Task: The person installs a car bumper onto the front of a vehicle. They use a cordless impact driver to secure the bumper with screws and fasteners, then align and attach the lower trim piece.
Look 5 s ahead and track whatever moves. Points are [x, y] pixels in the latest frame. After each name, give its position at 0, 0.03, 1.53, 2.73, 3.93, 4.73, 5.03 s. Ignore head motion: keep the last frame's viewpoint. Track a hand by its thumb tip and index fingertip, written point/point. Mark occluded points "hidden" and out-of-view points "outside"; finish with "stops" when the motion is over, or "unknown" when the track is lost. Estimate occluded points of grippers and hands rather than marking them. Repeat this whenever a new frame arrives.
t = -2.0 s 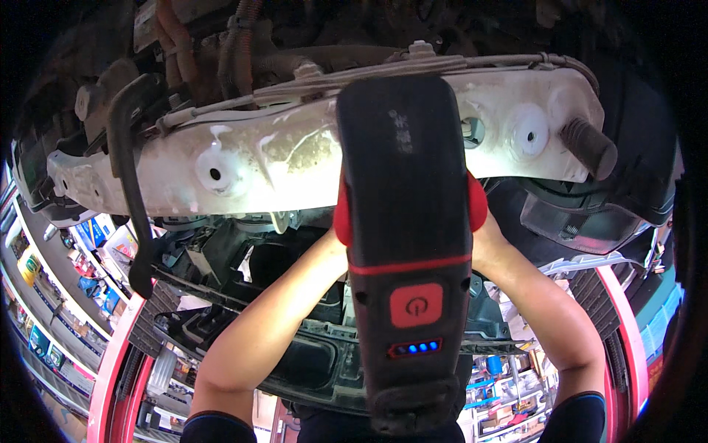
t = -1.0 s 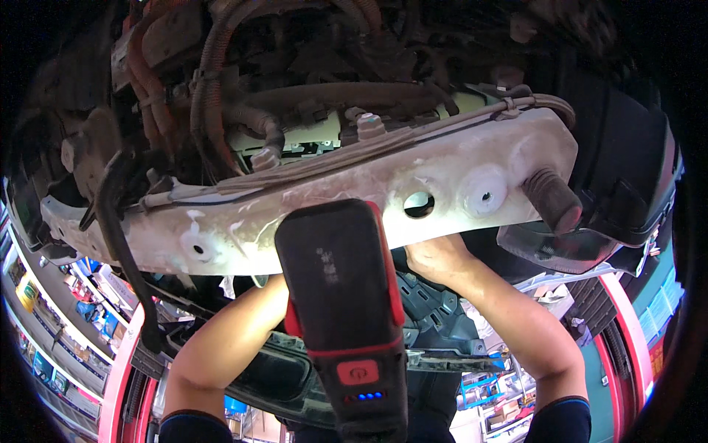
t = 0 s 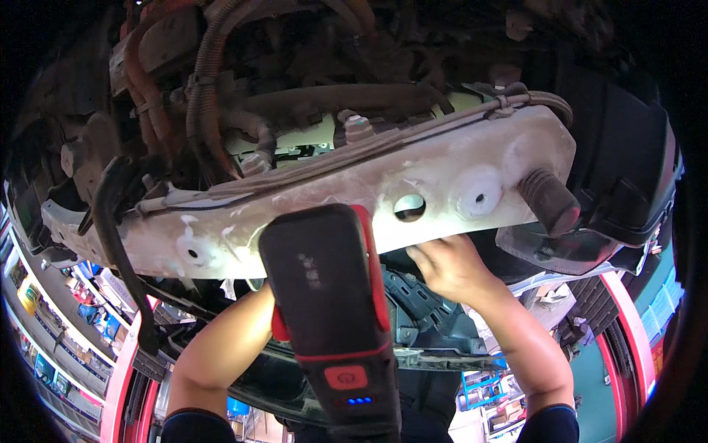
black and red work light: [335, 343] [335, 343] [335, 343] [335, 343] [335, 343] [335, 343] [349, 305]
front bumper with black grille: [285, 368] [285, 368] [267, 379] [231, 392] [220, 394] [279, 349] [281, 349]
left hand: [371, 231]/[376, 222] [370, 230]/[376, 221] [347, 213]/[342, 194] [210, 309]/[198, 297] [191, 302]/[183, 292] [167, 299]/[157, 296] [174, 295]/[162, 290]
right hand: [415, 259]/[402, 236] [417, 275]/[405, 251] [329, 344]/[346, 342] [350, 346]/[362, 347] [374, 329]/[376, 319] [471, 359]/[502, 351] [386, 310]/[294, 276]

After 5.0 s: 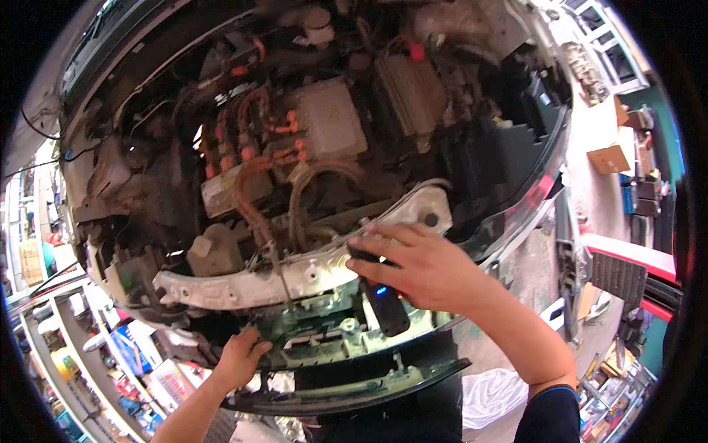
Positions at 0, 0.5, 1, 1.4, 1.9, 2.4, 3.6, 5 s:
black and red work light: [378, 288] [392, 240] outside outside hidden hidden hidden outside
front bumper with black grille: [348, 371] [337, 359] [329, 347] [336, 341] [335, 367] [339, 352] [321, 339] [309, 335]
left hand: [265, 347]/[254, 346] [269, 349]/[256, 349] [268, 344]/[256, 347] [261, 343]/[249, 345] [250, 338]/[245, 339] [227, 328]/[220, 334] [183, 400]/[183, 396] [252, 346]/[253, 337]
right hand: [394, 284]/[354, 262] [383, 258]/[379, 255] outside [459, 1]/[472, 6] [570, 152]/[561, 150] [452, 300]/[434, 293] [450, 289]/[439, 280] [459, 275]/[444, 276]

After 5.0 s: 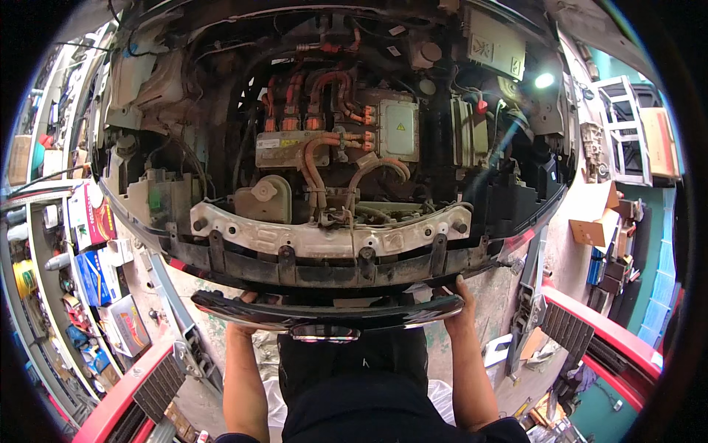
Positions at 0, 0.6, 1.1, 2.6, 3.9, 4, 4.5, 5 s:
front bumper with black grille: [326, 297] [323, 306] [322, 301] [348, 290] [303, 289] [310, 286] [337, 289] [312, 268]
left hand: [258, 296]/[260, 288] [248, 290]/[255, 292] [242, 289]/[253, 288] [245, 274]/[251, 269] [266, 273]/[276, 284] [273, 274]/[280, 286] [263, 275]/[267, 263] [218, 258]/[233, 240]
right hand: [461, 278]/[447, 277] [443, 289]/[428, 288] [434, 279]/[423, 283] [461, 273]/[439, 264] [237, 339]/[242, 326] [244, 337]/[251, 325] [310, 378]/[313, 366] [410, 379]/[412, 374]

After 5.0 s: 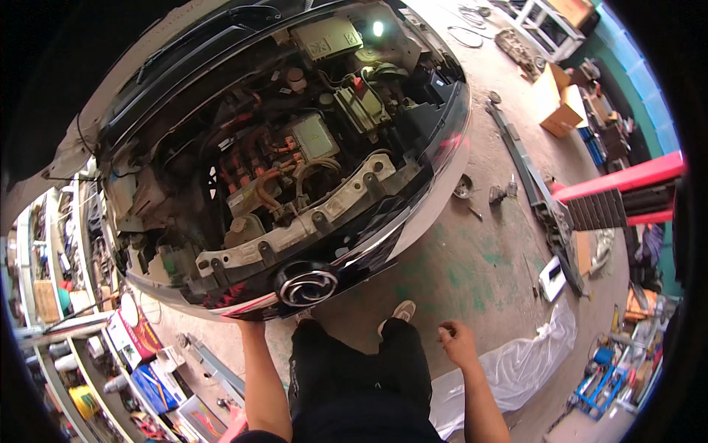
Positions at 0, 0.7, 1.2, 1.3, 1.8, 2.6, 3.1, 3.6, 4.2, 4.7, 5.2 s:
front bumper with black grille: [308, 277] [310, 307] [309, 289] [314, 289] [388, 242] [306, 212] [325, 269] [303, 289] [313, 286] stops
small bumper screw: hidden hidden hidden hidden hidden [464, 189] [496, 166] [376, 171] [373, 178] hidden hidden
left hand: [229, 297]/[237, 281] [233, 325]/[239, 316] [395, 307]/[396, 304] [401, 265]/[394, 265] [351, 244]/[344, 252] [349, 246]/[350, 248] [372, 225]/[357, 231] [398, 203]/[390, 205] [404, 206]/[396, 202] stops
right hand: [441, 327]/[441, 323] [409, 221]/[409, 228] [402, 224]/[406, 230] [400, 223]/[406, 229] [466, 233]/[464, 236] [468, 189]/[468, 188] [500, 168]/[494, 163] [377, 170]/[369, 167] [374, 175]/[367, 173] [371, 178]/[369, 172] [369, 185]/[369, 173]

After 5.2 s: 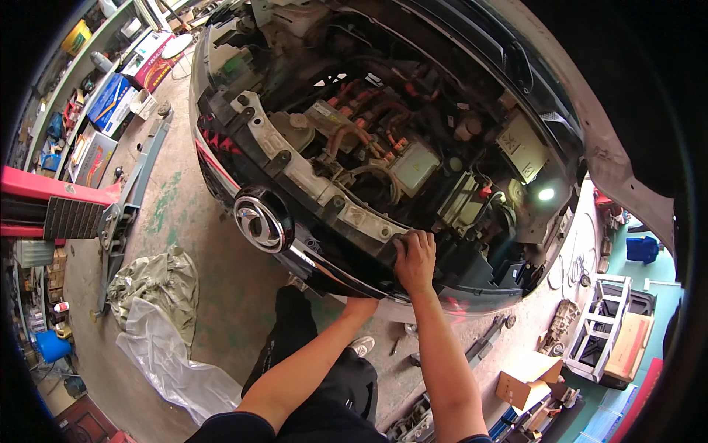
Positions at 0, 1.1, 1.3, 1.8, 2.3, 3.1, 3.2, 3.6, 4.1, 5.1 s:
front bumper with black grille: [263, 221] [292, 245] [306, 243] [341, 196] [311, 178] [281, 266] [311, 238] [268, 225] [268, 225] [234, 176]
small bumper screw: hidden hidden hidden hidden [407, 320] [383, 376] [395, 390] [399, 398] [259, 225] [315, 165]
left hand: [381, 287]/[381, 272] [356, 271]/[336, 269] [351, 263]/[337, 249] [354, 264]/[350, 260] [347, 266]/[337, 250] [308, 257]/[309, 240] [338, 259]/[326, 247] [325, 328]/[325, 303] [188, 207]/[192, 202] [241, 163]/[241, 176]
right hand: [393, 244]/[406, 239] [391, 306]/[404, 299] [390, 368]/[391, 364] [407, 325]/[410, 324] [406, 320]/[410, 321] [386, 379]/[384, 373] [396, 392]/[392, 386] [401, 397]/[403, 389] [261, 218]/[268, 210] [314, 164]/[317, 161]

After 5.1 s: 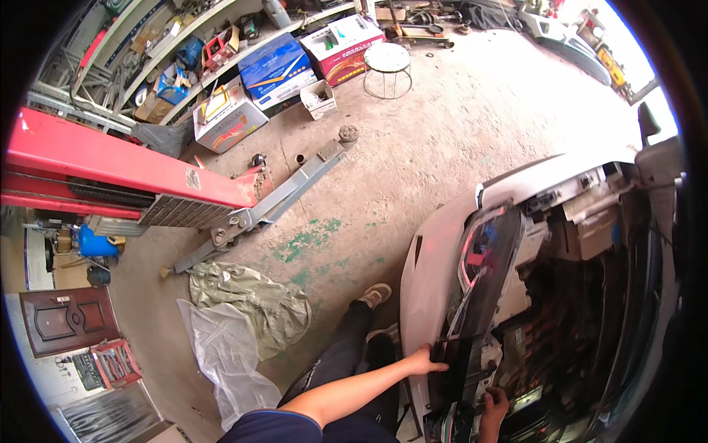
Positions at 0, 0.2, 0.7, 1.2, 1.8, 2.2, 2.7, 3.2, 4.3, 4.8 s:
front bumper with black grille: [442, 404] [439, 396] [432, 277] [443, 220] [444, 218] [448, 208] [456, 322] [456, 322] [486, 418] [479, 421]
small bumper screw: [486, 394] [488, 390] [448, 329] hidden hidden hidden [427, 318] [439, 368] [485, 389] [482, 372]
left hand: [444, 368]/[428, 350] [428, 356]/[421, 343] [400, 235]/[395, 232] [448, 218]/[464, 201] [448, 201]/[471, 179] [448, 203]/[463, 182] [443, 188]/[445, 176] [441, 193]/[439, 184] [431, 368]/[422, 367] [429, 363]/[419, 363]
right hand: [486, 395]/[488, 390] [488, 391]/[490, 386] [461, 328]/[457, 328] [447, 225]/[442, 237] [448, 224]/[442, 236] [444, 215]/[441, 224] [434, 320]/[430, 321] [440, 370]/[441, 368] [484, 395]/[488, 392] [481, 380]/[484, 376]

